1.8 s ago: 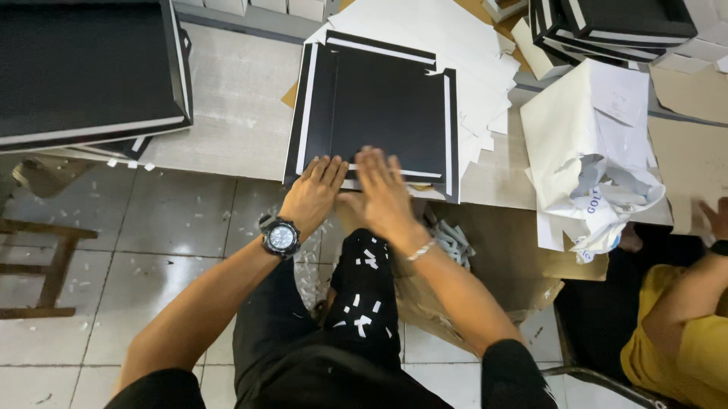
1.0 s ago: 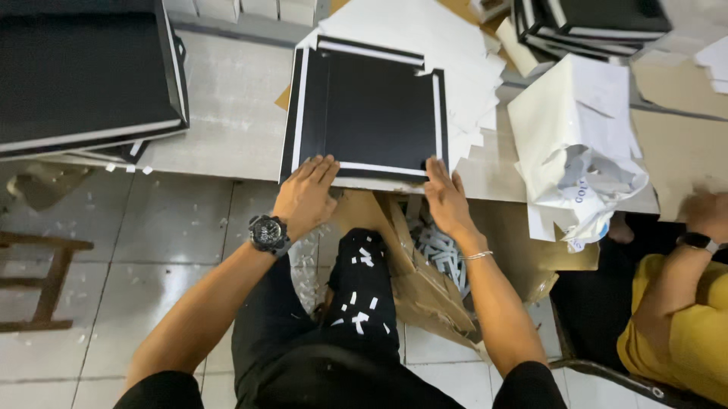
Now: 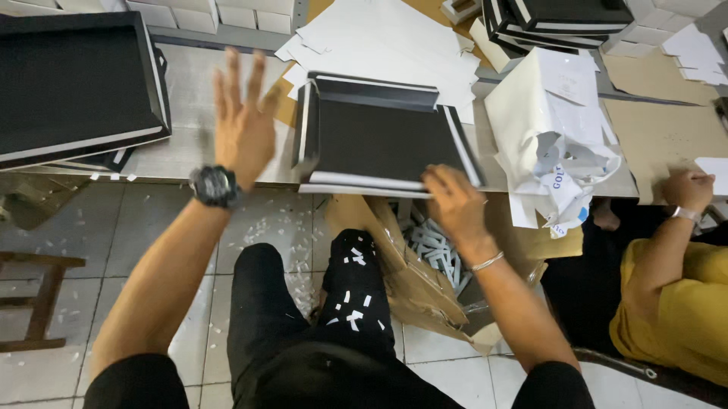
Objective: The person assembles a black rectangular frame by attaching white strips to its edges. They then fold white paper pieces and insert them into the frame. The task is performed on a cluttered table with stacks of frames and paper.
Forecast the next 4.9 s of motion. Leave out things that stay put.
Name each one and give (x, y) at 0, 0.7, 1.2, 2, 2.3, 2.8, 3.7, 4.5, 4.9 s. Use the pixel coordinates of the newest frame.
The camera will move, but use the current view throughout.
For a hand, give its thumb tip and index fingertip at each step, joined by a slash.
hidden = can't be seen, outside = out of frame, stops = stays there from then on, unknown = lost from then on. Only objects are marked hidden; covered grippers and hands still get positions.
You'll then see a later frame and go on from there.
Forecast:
black and white cardboard box blank: (381, 136) (362, 127) (362, 121) (363, 118) (365, 119) (366, 112) stops
left hand: (250, 119)/(285, 81) (309, 169)/(307, 176) (320, 152)/(330, 123) (319, 151)/(323, 132) (333, 157)/(332, 127) (328, 157)/(324, 155) (326, 146)/(326, 147) (350, 145)/(350, 141) (353, 149)/(353, 153)
right hand: (432, 179)/(424, 177) (404, 185)/(414, 185) (403, 173)/(414, 142) (378, 190)/(382, 159) (391, 174)/(392, 158) (385, 164)/(386, 158) (375, 159)/(375, 148) (391, 157)/(396, 146) (393, 159)/(397, 157)

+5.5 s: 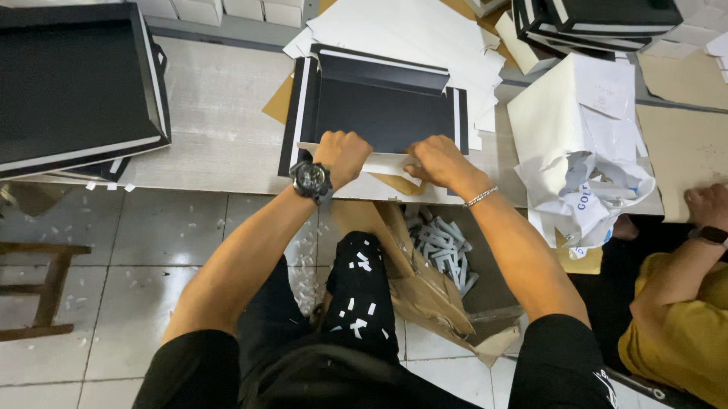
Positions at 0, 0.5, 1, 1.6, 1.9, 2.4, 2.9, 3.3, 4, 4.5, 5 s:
black and white cardboard box blank: (378, 114) (378, 115) (377, 120) (378, 125) (376, 123) (374, 128) (378, 121) stops
left hand: (354, 158)/(357, 159) (356, 157)/(359, 163) (355, 179)/(365, 169) (332, 212)/(359, 172) (329, 210)/(360, 173) (319, 204)/(340, 169) (346, 176)/(343, 164) (341, 144)/(349, 126) (337, 156)/(346, 150) (336, 186)/(341, 154) (341, 168)/(342, 151)
right hand: (407, 170)/(414, 165) (428, 170)/(424, 161) (420, 182)/(413, 177) (340, 204)/(361, 163) (375, 197)/(384, 167) (414, 196)/(420, 171) (405, 191)/(404, 176) (402, 151)/(401, 141) (395, 178)/(396, 155) (320, 184)/(340, 146) (441, 173)/(447, 157)

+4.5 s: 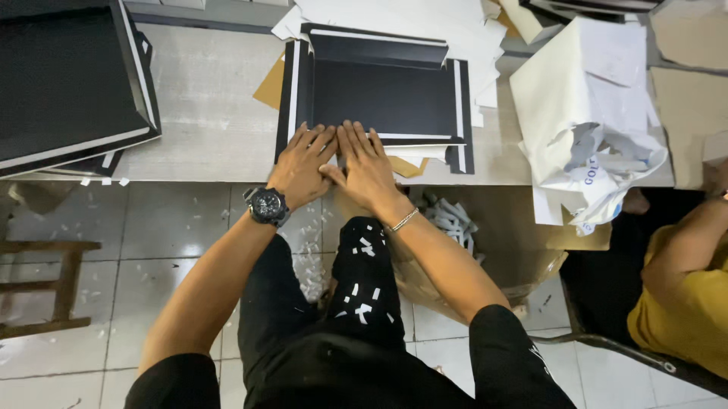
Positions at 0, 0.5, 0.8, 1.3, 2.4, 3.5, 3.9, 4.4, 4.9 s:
black and white cardboard box blank: (378, 98) (377, 96) (379, 103) (379, 110) (345, 159) (383, 103) (384, 95) (387, 96) (389, 92)
left hand: (336, 171)/(340, 138) (340, 153)/(340, 135) (313, 143)/(304, 136) (314, 159)/(298, 148) (297, 126)/(233, 84) (362, 160)/(363, 142) (353, 151)/(360, 130) (359, 155)/(361, 127) (362, 160)/(372, 136)
right hand: (320, 170)/(339, 130) (444, 154)/(450, 136) (452, 159)/(467, 151) (454, 172)/(460, 173) (412, 261)/(459, 240) (411, 172)/(416, 162) (397, 159)/(404, 112) (402, 188)/(410, 153) (399, 161)/(400, 137)

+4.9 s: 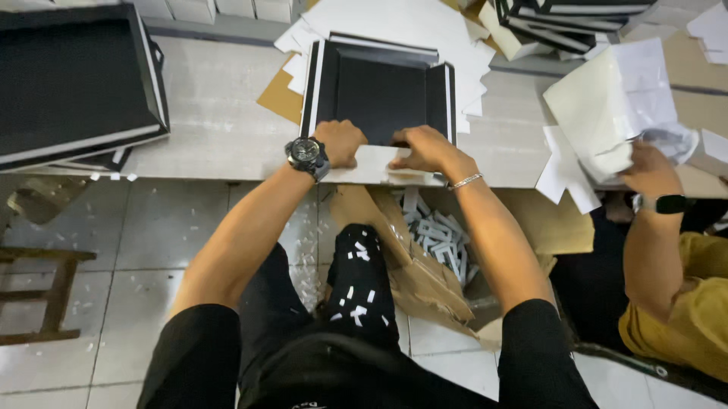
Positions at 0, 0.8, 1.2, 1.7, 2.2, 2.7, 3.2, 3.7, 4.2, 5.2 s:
left hand: (355, 166)/(364, 145) (355, 162)/(361, 150) (347, 160)/(353, 146) (346, 161)/(352, 148) (348, 162)/(347, 165) (341, 179)/(355, 163) (339, 184)/(352, 165) (340, 194)/(353, 167) (351, 151)/(358, 146) (357, 155)/(358, 153)
right hand: (389, 167)/(390, 146) (382, 166)/(387, 159) (382, 165)/(387, 160) (405, 169)/(409, 162) (403, 170)/(409, 173) (394, 198)/(399, 172) (336, 190)/(352, 156) (409, 197)/(423, 164) (396, 166)/(395, 160) (396, 163)/(404, 167)

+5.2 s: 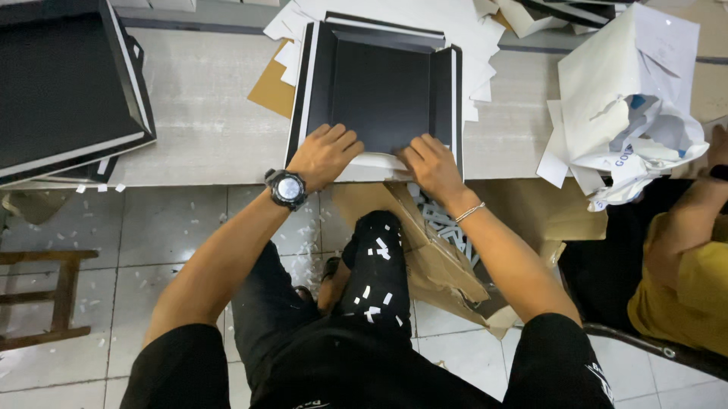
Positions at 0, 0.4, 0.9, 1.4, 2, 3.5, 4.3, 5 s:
black and white cardboard box blank: (379, 95) (378, 101) (377, 96) (367, 114) (353, 133) outside outside outside
left hand: (358, 149)/(359, 147) (331, 173)/(351, 160) (346, 187)/(362, 157) (374, 193)/(360, 158) (414, 168)/(421, 160) outside outside outside
right hand: (400, 156)/(409, 159) (387, 199)/(395, 167) (379, 180)/(394, 145) (455, 174)/(455, 153) (510, 188)/(505, 177) outside outside outside

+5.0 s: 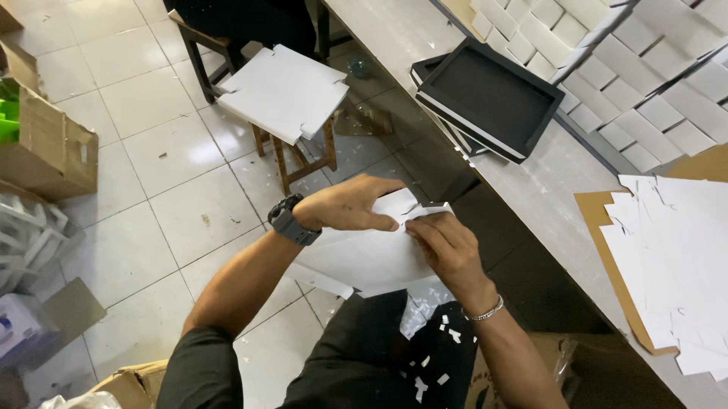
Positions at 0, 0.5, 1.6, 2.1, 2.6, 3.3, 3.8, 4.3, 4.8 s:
black and white cardboard box blank: (370, 250) (428, 277) (505, 291) (525, 312) (527, 309) (519, 314) (487, 318) (474, 243) (473, 277)
left hand: (397, 225)/(414, 198) (460, 252)/(476, 226) (497, 280)/(499, 262) (510, 295)/(506, 290) (490, 311)/(482, 303) (479, 309)/(473, 305) (463, 289)/(458, 287) (416, 214)/(422, 201) (495, 275)/(504, 248)
right hand: (409, 226)/(404, 224) (476, 251)/(472, 251) (529, 284)/(527, 278) (519, 290)/(523, 293) (506, 301)/(510, 305) (499, 297)/(504, 304) (489, 285)/(488, 274) (551, 280)/(564, 257) (534, 276)/(534, 272)

